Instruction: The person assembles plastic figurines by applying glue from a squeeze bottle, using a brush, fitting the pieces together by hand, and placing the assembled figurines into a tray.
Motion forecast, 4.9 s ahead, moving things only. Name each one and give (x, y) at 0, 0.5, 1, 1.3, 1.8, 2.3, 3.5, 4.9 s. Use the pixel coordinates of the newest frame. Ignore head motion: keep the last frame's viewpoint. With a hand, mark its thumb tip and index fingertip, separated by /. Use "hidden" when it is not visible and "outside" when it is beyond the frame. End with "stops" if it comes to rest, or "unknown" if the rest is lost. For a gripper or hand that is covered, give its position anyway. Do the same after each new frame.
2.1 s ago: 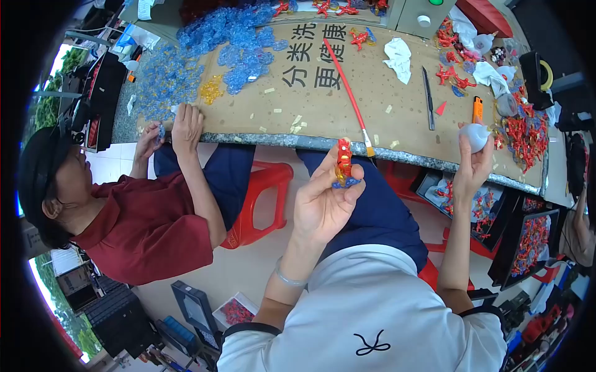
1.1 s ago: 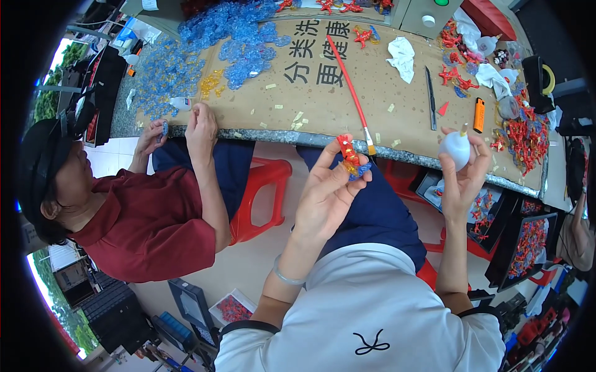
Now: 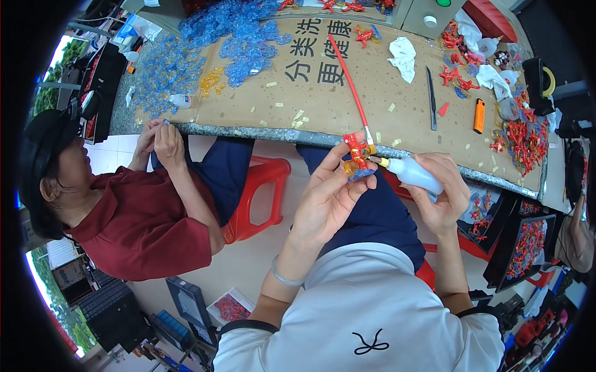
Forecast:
white squeeze glue bottle: (413, 174) (411, 174) (432, 168) (479, 138) stops
red figurine with blue base: (357, 156) (357, 157) (357, 158) (356, 158) (372, 159) (377, 168) (374, 183) (487, 206)
left hand: (346, 170)/(357, 137) (339, 164)/(353, 137) (344, 171)/(358, 139) (350, 162)/(350, 133) (369, 170)/(341, 132) (373, 178)/(357, 138) (358, 170)/(362, 174) (379, 188)/(382, 181)
right hand: (406, 182)/(420, 159) (405, 182)/(419, 159) (418, 180)/(435, 155) (475, 138)/(485, 128) (487, 154)/(502, 149) (396, 168)/(391, 158) (389, 178)/(391, 172) (487, 207)/(485, 204)

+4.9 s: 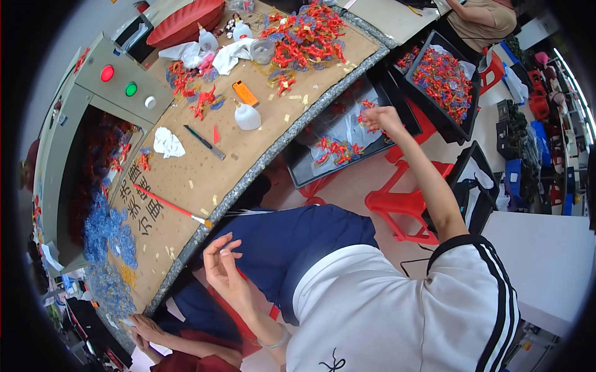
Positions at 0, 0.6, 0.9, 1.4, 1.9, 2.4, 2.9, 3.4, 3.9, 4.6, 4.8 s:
red-handled brush: (173, 206) (173, 206) (173, 206) (173, 206) (173, 206) (173, 206) (173, 206) (173, 206) (174, 197) (168, 157) (153, 165)
red figurine with blue base: hidden hidden hidden hidden hidden hidden (192, 202) (165, 208) (155, 212) (161, 207) (153, 218)
bunch of red and blue figurines: hidden hidden hidden hidden hidden (376, 112) (201, 188) (165, 186) stops
left hand: (224, 248)/(226, 238) (236, 256)/(241, 251) (252, 238)/(255, 233) (266, 255)/(267, 248) (260, 271)/(261, 264) (246, 307)/(247, 301) (165, 210)/(164, 200) (156, 211)/(151, 201) (156, 218)/(142, 212) (167, 209)/(152, 204) (155, 214)/(141, 212)
right hand: (368, 114)/(365, 114) (344, 108)/(357, 98) (334, 102)/(342, 96) (328, 110)/(333, 95) (332, 111)/(331, 100) (383, 84)/(375, 93) (198, 209)/(182, 180) (162, 177)/(157, 166) (191, 208)/(182, 196) (160, 181)/(154, 172) (148, 188)/(140, 179)

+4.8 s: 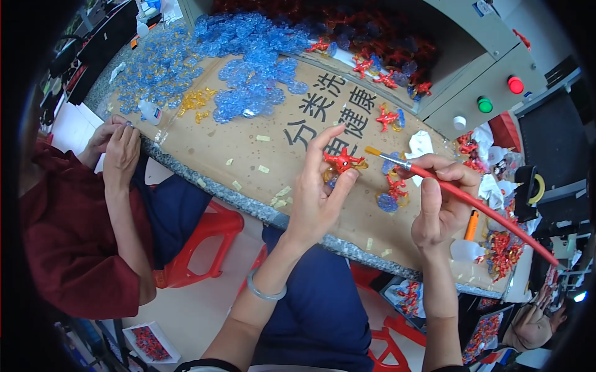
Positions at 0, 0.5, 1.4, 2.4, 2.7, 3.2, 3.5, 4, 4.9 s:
red-handled brush: (466, 197) (455, 199) (453, 200) (408, 217) (411, 211) (462, 176) (459, 169) (409, 215) (412, 213)
red figurine with blue base: (343, 165) (349, 174) (341, 173) (350, 175) (352, 165) (352, 167) (354, 168) (361, 177) (360, 172)
left hand: (352, 169)/(343, 137) (360, 194)/(361, 157) (354, 186)/(349, 149) (353, 189)/(349, 150) (353, 186)/(340, 143) (357, 182)/(352, 159) (357, 183)/(352, 160) (362, 193)/(356, 167) (361, 190)/(345, 149)
right hand: (425, 180)/(442, 171) (413, 189)/(405, 179) (396, 193)/(393, 187) (373, 171)/(389, 168) (381, 167)/(393, 168) (425, 168)/(402, 168) (427, 163)/(414, 166) (378, 168)/(386, 165) (382, 169)/(391, 164)

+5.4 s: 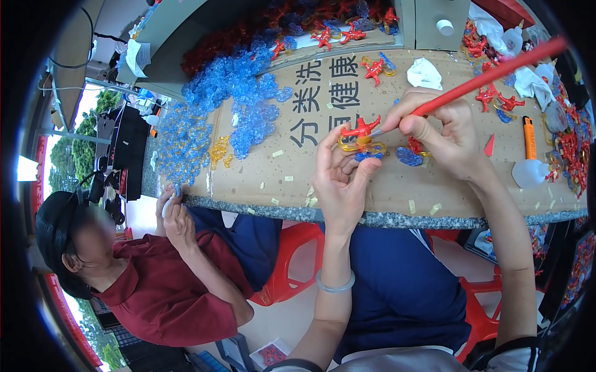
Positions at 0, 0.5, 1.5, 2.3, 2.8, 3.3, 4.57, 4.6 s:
white squeeze glue bottle: (530, 173) (530, 173) (530, 173) (530, 173) (530, 173) (530, 173) (418, 176) (418, 175)
red-handled brush: (461, 90) (462, 82) (461, 155) (456, 153) (388, 138) (345, 139) stops
red figurine with blue base: (361, 139) (363, 139) (359, 152) (363, 151) (350, 144) (332, 153) (359, 149) (358, 148)
left hand: (378, 157)/(341, 124) (380, 159)/(346, 125) (366, 160)/(350, 132) (369, 162)/(347, 135) (347, 156)/(330, 124) (331, 163)/(324, 139) (364, 154)/(354, 128) (364, 155)/(354, 128)
right hand: (402, 124)/(391, 124) (412, 110)/(403, 125) (367, 135)/(397, 118) (374, 132)/(386, 123) (403, 92)/(378, 53) (497, 205)/(516, 197) (404, 185)/(418, 155) (404, 185)/(417, 155)

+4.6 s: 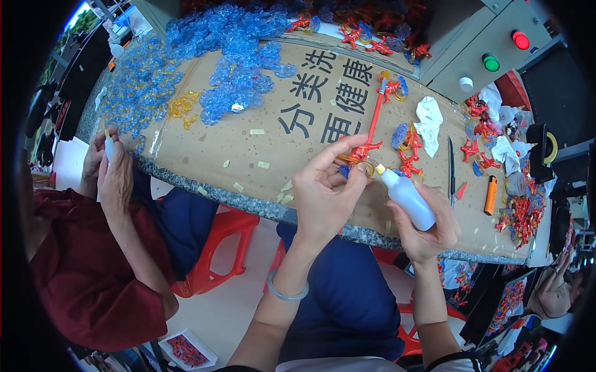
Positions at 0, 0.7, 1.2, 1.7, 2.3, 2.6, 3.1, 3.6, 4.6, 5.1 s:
red figurine with blue base: (359, 156) (359, 157) (359, 156) (354, 154) (354, 153) (353, 153) (353, 153) (345, 147) stops
left hand: (363, 164)/(361, 134) (361, 166)/(359, 136) (362, 164)/(362, 134) (348, 160)/(349, 130) unknown

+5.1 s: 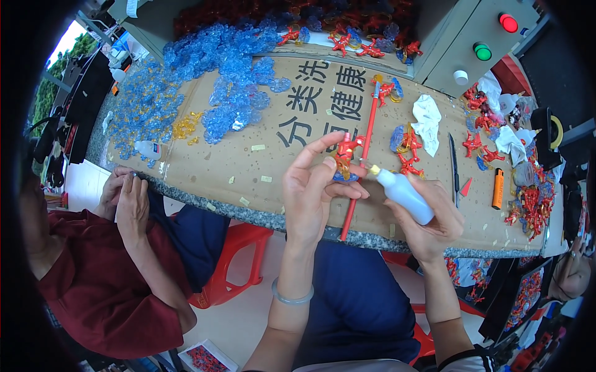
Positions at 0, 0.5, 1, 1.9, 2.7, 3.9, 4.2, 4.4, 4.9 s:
white squeeze glue bottle: (405, 195) (490, 203) (498, 207) stops
red figurine with blue base: (346, 156) (369, 164) (370, 171) (367, 177) (366, 178) (363, 171) stops
left hand: (328, 157)/(340, 136) (368, 179)/(347, 139) (365, 178)/(352, 142) (358, 185)/(341, 174) (360, 189)/(343, 173) (359, 175)/(356, 171) (360, 177)/(354, 176) (358, 179)/(352, 179) (359, 174)/(354, 174)
right hand: (392, 202)/(411, 178) (487, 203)/(500, 191) (396, 151)/(390, 149) (384, 171)/(384, 170) (383, 175)/(385, 173) (381, 164)/(380, 162) (374, 174)/(378, 172) (372, 173)/(380, 170) (372, 161)/(380, 165)

